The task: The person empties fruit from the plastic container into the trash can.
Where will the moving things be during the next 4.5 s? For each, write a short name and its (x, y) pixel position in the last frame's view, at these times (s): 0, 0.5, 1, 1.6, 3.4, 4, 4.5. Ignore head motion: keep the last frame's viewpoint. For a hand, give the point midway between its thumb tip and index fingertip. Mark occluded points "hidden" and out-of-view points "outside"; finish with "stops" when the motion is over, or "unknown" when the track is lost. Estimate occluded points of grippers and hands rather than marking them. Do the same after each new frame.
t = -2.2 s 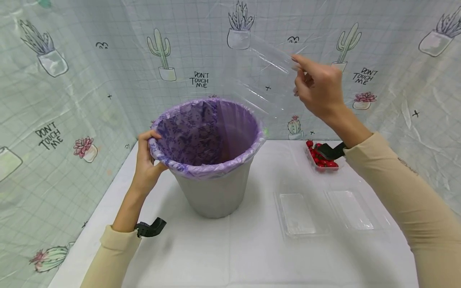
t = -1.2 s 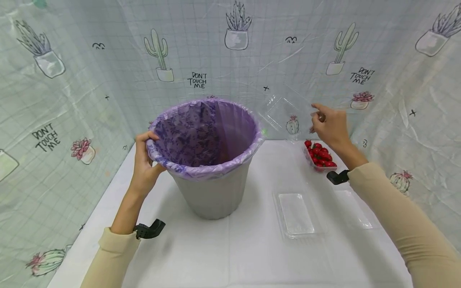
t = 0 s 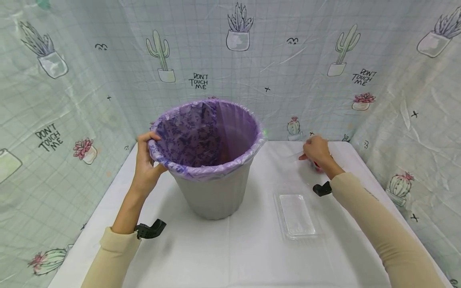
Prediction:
clear plastic container: (285, 152) (282, 156) (281, 157) stops
clear plastic container: (321, 158) (321, 158) (321, 158) (321, 158) (322, 158) (323, 157) (320, 145)
red cherry tomatoes: (322, 156) (322, 156) (322, 156) (322, 156) (321, 156) (322, 155) (319, 145)
right hand: (304, 146) (303, 149) (302, 156) (303, 158) (341, 163) (343, 159) (340, 147)

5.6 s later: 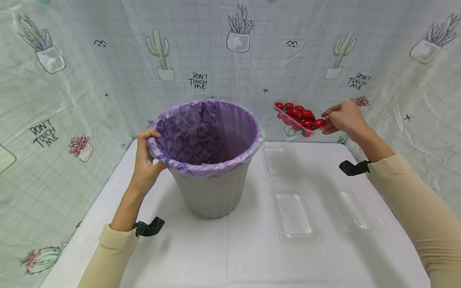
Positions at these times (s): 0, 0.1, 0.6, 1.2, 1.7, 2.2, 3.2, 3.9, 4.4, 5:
clear plastic container: (300, 118) (298, 115) (287, 105) (270, 98) (256, 92) (244, 89) (237, 90) (235, 90) stops
red cherry tomatoes: (300, 117) (297, 114) (286, 105) (270, 101) (257, 95) (244, 93) (237, 95) stops
right hand: (323, 115) (321, 112) (311, 98) (296, 91) (284, 84) (273, 82) (265, 83) (266, 82) (265, 81) (264, 78)

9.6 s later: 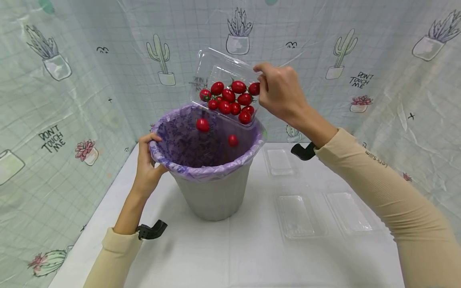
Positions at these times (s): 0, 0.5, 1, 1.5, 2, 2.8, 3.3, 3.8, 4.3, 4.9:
red cherry tomatoes: (230, 100) (232, 100) (232, 100) (232, 100) (231, 100) (238, 102) (236, 101) (237, 100) (237, 101) (240, 111)

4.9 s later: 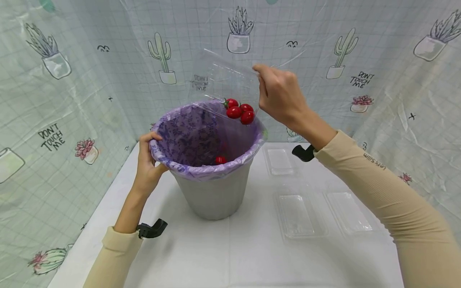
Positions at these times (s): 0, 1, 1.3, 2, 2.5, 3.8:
clear plastic container: (226, 86) (226, 84) (225, 83) (226, 82) (227, 80) (316, 114)
right hand: (256, 71) (255, 70) (254, 70) (256, 69) (257, 68) (340, 115)

